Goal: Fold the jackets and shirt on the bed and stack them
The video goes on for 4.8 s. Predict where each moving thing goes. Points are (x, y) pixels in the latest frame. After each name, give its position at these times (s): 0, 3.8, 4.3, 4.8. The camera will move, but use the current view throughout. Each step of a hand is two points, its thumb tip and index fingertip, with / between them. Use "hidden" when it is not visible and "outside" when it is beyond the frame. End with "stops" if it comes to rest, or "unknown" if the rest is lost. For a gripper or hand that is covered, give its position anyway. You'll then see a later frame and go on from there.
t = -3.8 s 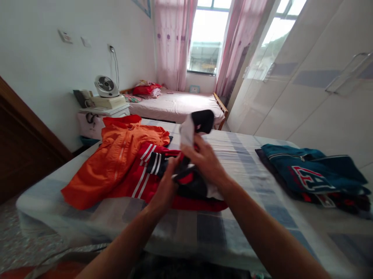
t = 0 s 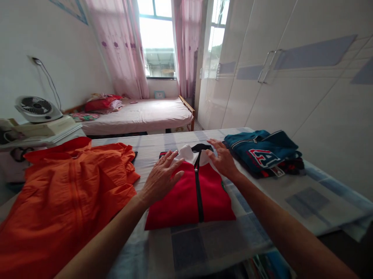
red, white and navy zip jacket: (191, 190) (261, 143) stops
right hand: (207, 154)/(205, 144) (212, 172)/(209, 162) stops

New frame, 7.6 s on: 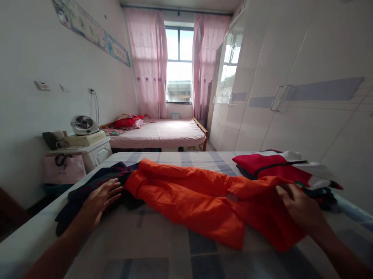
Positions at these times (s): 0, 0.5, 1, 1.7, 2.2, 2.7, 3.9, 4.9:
orange hooded jacket: (207, 203) (208, 196) (190, 236) (190, 235) (170, 220) (183, 203) (193, 234) (189, 127)
left hand: (116, 180)/(120, 179) (142, 186)/(141, 180) (131, 209)/(129, 206) (123, 203)/(122, 202) (93, 187)/(97, 186) (137, 179)/(134, 182) (134, 197)/(136, 202) unknown
right hand: (277, 184)/(277, 187) (227, 222)/(218, 215) (237, 189)/(232, 182) (240, 187)/(230, 186) (247, 167)/(241, 159) (228, 183)/(226, 174) (234, 173)/(232, 169) (245, 101)/(243, 103)

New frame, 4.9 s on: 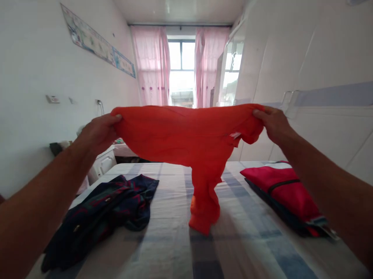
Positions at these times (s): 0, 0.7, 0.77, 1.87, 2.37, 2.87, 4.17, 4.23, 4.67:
orange hooded jacket: (192, 139) (201, 211) (201, 211) (201, 226) (205, 227) (208, 220) (199, 232) (199, 233) (200, 230)
right hand: (254, 113)/(250, 114) (253, 210)/(247, 206) (261, 214)/(254, 210) (223, 235)/(218, 217) (224, 236)/(218, 216) (224, 235)/(218, 216) (245, 250)/(239, 246) (248, 255)/(235, 242) (227, 238)/(218, 240)

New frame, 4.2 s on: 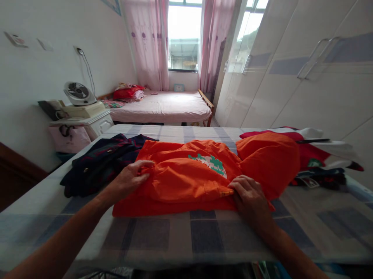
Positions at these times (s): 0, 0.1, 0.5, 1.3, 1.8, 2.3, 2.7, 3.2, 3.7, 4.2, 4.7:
orange hooded jacket: (195, 177) (195, 177) (197, 175) (196, 181) (195, 181) (199, 182) (198, 185) (198, 183) (201, 180) (196, 179) (197, 182)
left hand: (154, 172)/(155, 166) (152, 174)/(155, 167) (160, 187)/(166, 180) (155, 140)/(154, 145) (143, 162)/(148, 162) (163, 160)/(167, 156) (171, 171)/(166, 160) (169, 172)/(166, 160) (188, 157)/(193, 142) (181, 145)/(180, 144) (169, 160)/(172, 154)
right hand: (233, 190)/(229, 187) (235, 193)/(226, 184) (220, 180)/(212, 183) (219, 142)/(219, 146) (236, 159)/(235, 160) (211, 141)/(211, 147) (198, 153)/(199, 155) (223, 174)/(214, 168) (231, 166)/(221, 153) (233, 158)/(228, 159) (252, 144)/(252, 134)

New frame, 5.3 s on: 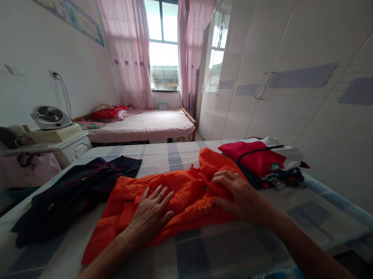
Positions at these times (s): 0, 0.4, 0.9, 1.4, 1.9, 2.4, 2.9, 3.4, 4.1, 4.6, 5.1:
orange hooded jacket: (175, 201) (180, 199) (176, 202) (156, 207) (142, 213) (157, 203) (171, 209) (171, 208) (191, 180) (261, 144) (263, 146)
left hand: (172, 210)/(175, 192) (174, 203)/(176, 187) (205, 213)/(199, 191) (190, 220)/(192, 201) outside/(115, 265) (132, 196)/(137, 192) (158, 198)/(157, 181) (155, 199)/(155, 187) (144, 195)/(145, 186) (147, 196)/(149, 191) (148, 196)/(150, 193)
right hand: (219, 197)/(214, 185) (244, 176)/(246, 171) (235, 190)/(231, 188) (176, 173)/(178, 175) (143, 175)/(144, 169) (183, 174)/(180, 179) (185, 184)/(186, 166) (190, 181)/(188, 179) (205, 163)/(202, 158) (278, 143)/(277, 143) (284, 157)/(305, 151)

